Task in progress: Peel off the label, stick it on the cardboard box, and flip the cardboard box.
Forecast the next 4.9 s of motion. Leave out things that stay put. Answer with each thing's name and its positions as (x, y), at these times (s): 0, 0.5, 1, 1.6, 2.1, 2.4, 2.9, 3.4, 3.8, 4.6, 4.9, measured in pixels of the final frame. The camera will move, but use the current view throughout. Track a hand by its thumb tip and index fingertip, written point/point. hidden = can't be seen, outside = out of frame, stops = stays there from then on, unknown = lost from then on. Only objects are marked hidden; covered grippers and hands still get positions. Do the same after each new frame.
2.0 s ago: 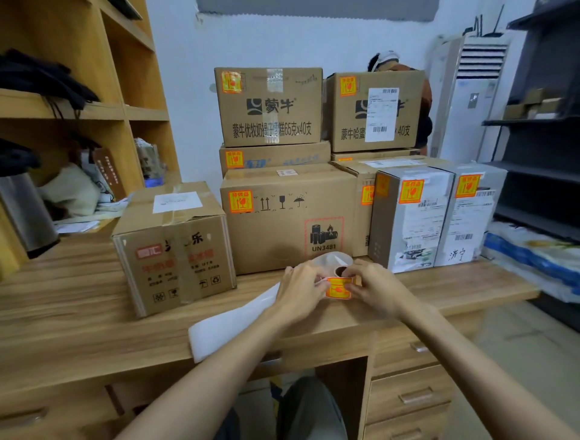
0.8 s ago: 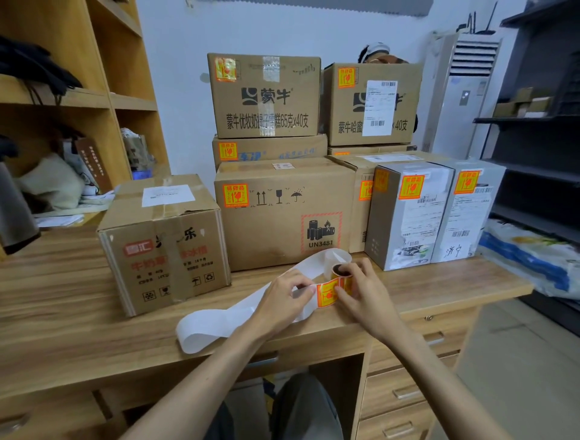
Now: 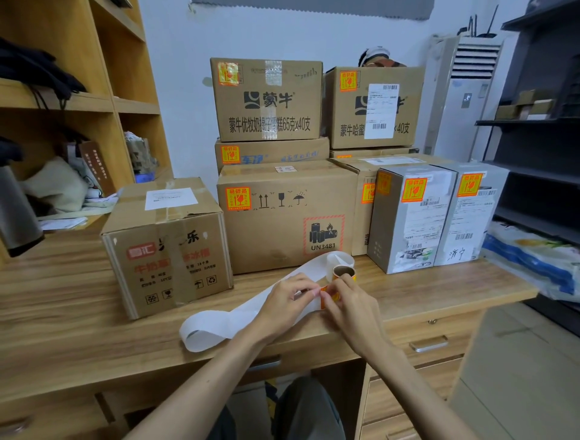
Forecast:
orange and yellow fragile sticker: (328, 293) (331, 295) (333, 296) (329, 291) (348, 295) (360, 296) (344, 264) (314, 247) (299, 242) (179, 254) (127, 248)
left hand: (317, 289)/(324, 290) (317, 289)/(325, 290) (319, 290)/(326, 290) (316, 287)/(320, 287) (315, 285)/(318, 282) (314, 283)/(316, 271) (327, 258)/(325, 266) (307, 239)/(314, 246) (285, 236)/(288, 245) (168, 252)/(164, 254) (116, 244)/(113, 246)
right hand: (320, 292)/(328, 294) (321, 294)/(327, 296) (320, 294)/(327, 296) (336, 292)/(339, 297) (359, 298)/(365, 303) (376, 300)/(378, 304) (359, 271)/(364, 275) (325, 258)/(330, 262) (319, 240)/(320, 246) (193, 250)/(196, 257) (143, 242)/(147, 246)

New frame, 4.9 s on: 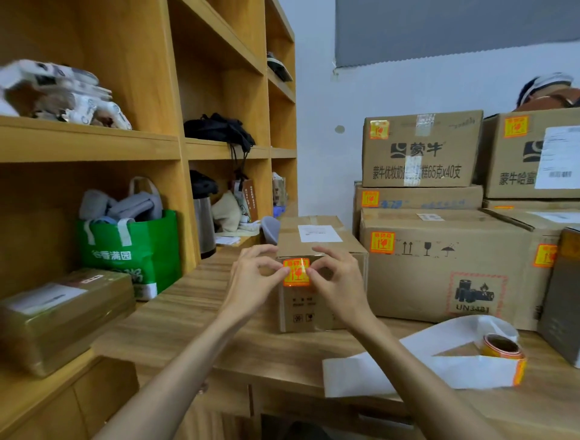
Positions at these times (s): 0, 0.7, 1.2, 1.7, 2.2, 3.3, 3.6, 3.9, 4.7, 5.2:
brown cardboard box with red logo: (321, 270) (321, 270) (321, 270) (321, 270) (321, 270) (321, 270) (321, 270) (321, 270) (276, 274) (254, 274)
orange and yellow fragile sticker: (296, 272) (293, 270) (294, 270) (294, 270) (294, 269) (293, 269) (293, 269) (293, 269) (232, 266) (190, 259)
left hand: (290, 267)/(288, 269) (285, 267)/(283, 268) (285, 269)/(283, 270) (286, 269)/(283, 273) (287, 268)/(281, 251) (285, 260)/(285, 249) (290, 274)/(285, 250) (291, 278)/(285, 249) (230, 274)/(231, 243) (248, 283)/(232, 252)
right hand: (307, 270)/(310, 273) (303, 269)/(305, 272) (304, 269)/(306, 272) (304, 270)/(307, 273) (304, 270)/(311, 270) (303, 268)/(309, 249) (300, 272)/(311, 252) (300, 278)/(312, 252) (298, 275)/(300, 247) (253, 263)/(251, 250)

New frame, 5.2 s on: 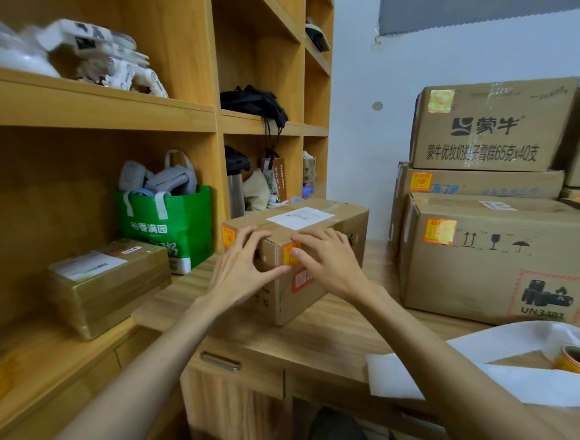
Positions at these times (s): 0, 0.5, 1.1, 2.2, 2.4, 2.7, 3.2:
brown cardboard box with red logo: (296, 257) (289, 261) (280, 241) (520, 148) (542, 157) (530, 164) (527, 164)
left hand: (289, 267)/(272, 233) (219, 258)/(217, 222) (227, 251)/(212, 226) (441, 143)/(413, 111) (460, 152)/(431, 123) (453, 161)/(430, 134) (455, 163)/(426, 138)
right hand: (295, 246)/(292, 231) (353, 240)/(368, 230) (336, 239)/(345, 226) outside outside outside outside

